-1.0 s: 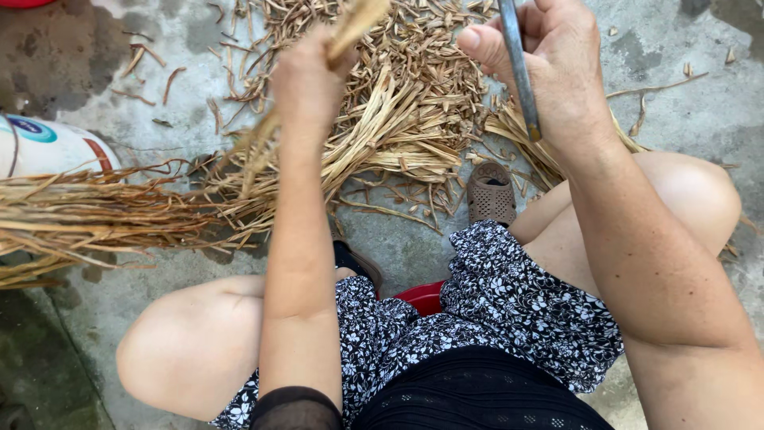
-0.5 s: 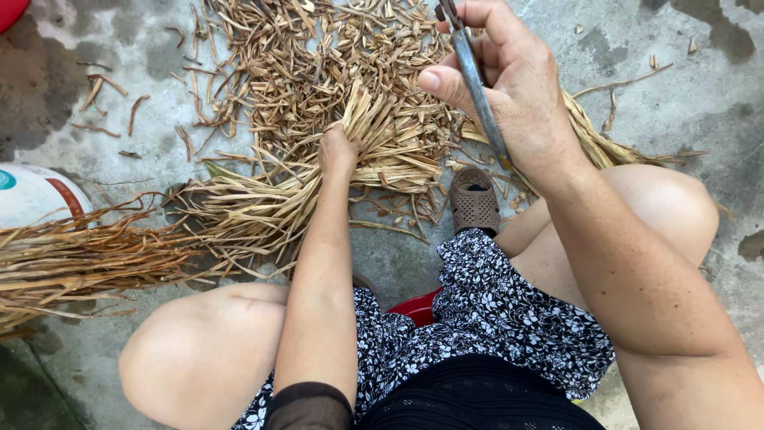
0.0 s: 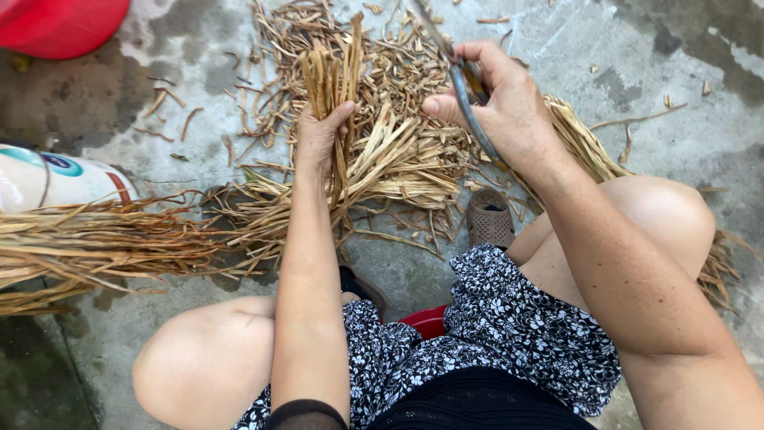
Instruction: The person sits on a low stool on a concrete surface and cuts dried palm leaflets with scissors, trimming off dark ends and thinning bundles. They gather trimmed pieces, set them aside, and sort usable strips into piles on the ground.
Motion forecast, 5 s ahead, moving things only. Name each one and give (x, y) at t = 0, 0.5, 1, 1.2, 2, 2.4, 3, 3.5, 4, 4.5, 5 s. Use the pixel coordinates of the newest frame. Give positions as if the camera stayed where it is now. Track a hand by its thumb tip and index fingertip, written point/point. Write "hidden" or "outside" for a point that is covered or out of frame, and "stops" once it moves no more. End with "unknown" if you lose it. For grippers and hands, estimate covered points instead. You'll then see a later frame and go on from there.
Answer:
metal scissors: (458, 78) (428, 87) (432, 94) (459, 86) (474, 85) (460, 83) (425, 98) (477, 97) (472, 84) (476, 74) (523, 16)
handful of dried palm leaflets: (331, 107) (316, 107) (310, 105) (305, 104) (377, 156) (345, 113) (322, 114) (302, 92) (369, 134) (358, 133) (364, 109)
left hand: (353, 101)/(348, 96) (336, 111)/(337, 101) (329, 105)/(332, 94) (331, 101)/(327, 85) (383, 164)/(378, 160) (363, 107)/(361, 102) (343, 110)/(342, 97) (332, 95)/(310, 80) (372, 139)/(366, 131) (370, 134)/(363, 130) (394, 120)/(388, 108)
right hand: (427, 109)/(452, 61) (407, 128)/(426, 77) (411, 126)/(423, 96) (425, 105)/(436, 80) (436, 97)/(452, 65) (431, 115)/(460, 71) (404, 137)/(427, 95) (430, 99)/(446, 70) (432, 101)/(452, 66) (442, 89)/(461, 56) (474, 31)/outside

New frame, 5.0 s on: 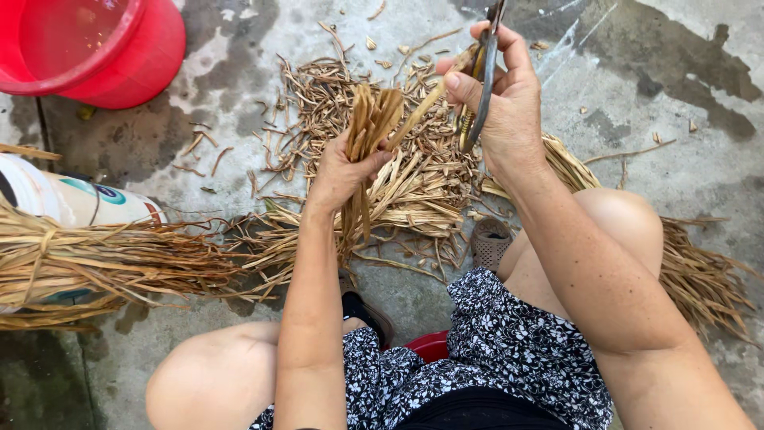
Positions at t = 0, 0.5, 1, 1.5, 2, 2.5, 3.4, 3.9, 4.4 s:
metal scissors: (485, 66) (470, 66) (421, 105) (405, 111) (395, 115) (420, 79) hidden hidden hidden
handful of dried palm leaflets: (364, 143) (377, 139) (353, 126) (354, 129) (341, 130) (339, 129) (377, 139) (392, 112) outside
left hand: (390, 152)/(385, 142) (409, 142)/(401, 129) (373, 116)/(371, 108) (372, 117)/(368, 108) (358, 116)/(355, 108) (351, 118)/(356, 106) (409, 123)/(395, 115) (338, 137)/(337, 119) (313, 151)/(314, 119)
right hand: (446, 78)/(474, 31) (431, 111)/(447, 50) (397, 144)/(417, 85) (382, 153)/(404, 98) (374, 153)/(388, 105) (390, 113)/(404, 74) unknown

